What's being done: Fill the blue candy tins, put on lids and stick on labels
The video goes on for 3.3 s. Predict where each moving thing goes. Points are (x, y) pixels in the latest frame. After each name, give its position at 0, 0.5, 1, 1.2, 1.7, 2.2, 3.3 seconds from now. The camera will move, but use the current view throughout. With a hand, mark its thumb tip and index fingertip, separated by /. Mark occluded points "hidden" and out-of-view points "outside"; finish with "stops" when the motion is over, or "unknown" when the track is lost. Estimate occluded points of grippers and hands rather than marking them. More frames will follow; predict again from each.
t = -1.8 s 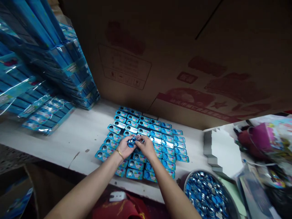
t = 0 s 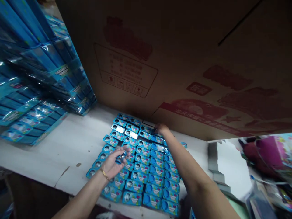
handful of round blue lids: (121, 159) (122, 161) (126, 164) (123, 167) (115, 162) (115, 154) (106, 163)
left hand: (125, 151)/(126, 146) (127, 153)/(128, 148) (131, 156)/(133, 151) (129, 160)/(133, 152) (119, 150)/(120, 150) (119, 148)/(119, 147) (109, 152)/(112, 150)
right hand: (155, 133)/(154, 129) (155, 133)/(154, 129) (128, 160)/(126, 154) (130, 161)/(127, 157) (144, 128)/(144, 125) (129, 136)/(130, 133) (140, 135)/(142, 129)

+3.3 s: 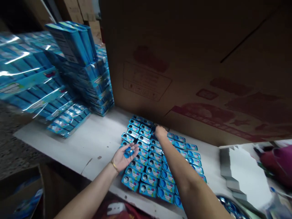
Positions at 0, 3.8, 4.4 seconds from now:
handful of round blue lids: (129, 153) (133, 210) (167, 206)
left hand: (131, 144)/(133, 144) (136, 201)/(138, 198) (174, 210)/(168, 201)

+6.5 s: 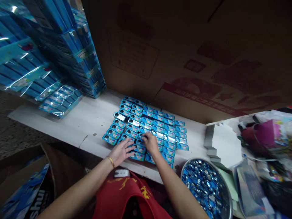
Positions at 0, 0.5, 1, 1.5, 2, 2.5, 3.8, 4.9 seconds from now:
handful of round blue lids: hidden hidden hidden (201, 188) (213, 198) (149, 164) (120, 150) (116, 150)
left hand: (128, 139)/(132, 139) (127, 142)/(129, 142) (138, 149)/(139, 148) (155, 162)/(154, 161) (167, 165)/(169, 167) (152, 151)/(155, 154) (123, 138)/(126, 142) (123, 141)/(124, 141)
right hand: (141, 137)/(140, 136) (140, 134)/(141, 128) (191, 177)/(203, 184) (197, 183)/(198, 182) (216, 191)/(215, 186) (150, 164)/(148, 155) (139, 142)/(142, 136) (134, 145)/(136, 141)

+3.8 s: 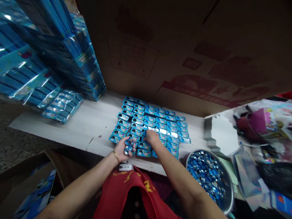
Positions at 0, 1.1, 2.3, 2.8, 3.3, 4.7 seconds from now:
handful of round blue lids: (128, 148) (124, 149) (125, 163) (109, 168) (102, 152) (111, 149)
left hand: (130, 137)/(133, 141) (130, 140)/(131, 140) (129, 147)/(133, 158) (108, 157)/(111, 158) (105, 142)/(106, 143) (113, 141)/(114, 144)
right hand: (145, 140)/(147, 134) (140, 143)/(141, 139) (131, 154)/(130, 150) (128, 148)/(126, 147) (122, 148)/(124, 142) (112, 147)/(113, 145)

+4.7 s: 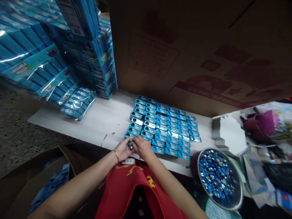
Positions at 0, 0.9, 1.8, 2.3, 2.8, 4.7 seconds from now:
handful of round blue lids: (130, 145) (127, 139) (128, 139) (132, 140) (132, 136) (128, 132)
left hand: (131, 137)/(133, 140) (127, 134)/(131, 134) (130, 134)/(133, 133) (136, 134)/(136, 134) (132, 133)/(134, 131) (130, 128)/(131, 127)

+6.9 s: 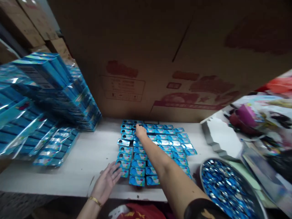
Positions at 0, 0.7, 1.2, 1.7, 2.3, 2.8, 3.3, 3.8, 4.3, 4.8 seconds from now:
handful of round blue lids: hidden hidden (230, 183) (169, 180) (97, 177) (94, 183) (98, 181) (95, 178) (96, 178) (107, 177)
left hand: (111, 166)/(115, 162) (153, 166)/(154, 162) (191, 175)/(197, 179) (147, 174)/(150, 172) (102, 169)/(103, 165) (98, 174)/(99, 172) (104, 169)/(104, 169) (97, 169)/(101, 166) (101, 169)/(102, 166) (110, 165)/(110, 166)
right hand: (134, 131)/(135, 127) (213, 179)/(219, 179) (221, 178)/(216, 176) (155, 185)/(152, 179) (125, 156)/(124, 155) (118, 170)/(118, 162) (114, 166)/(112, 164) (120, 163)/(119, 162) (120, 160)/(120, 155) (111, 167)/(111, 165)

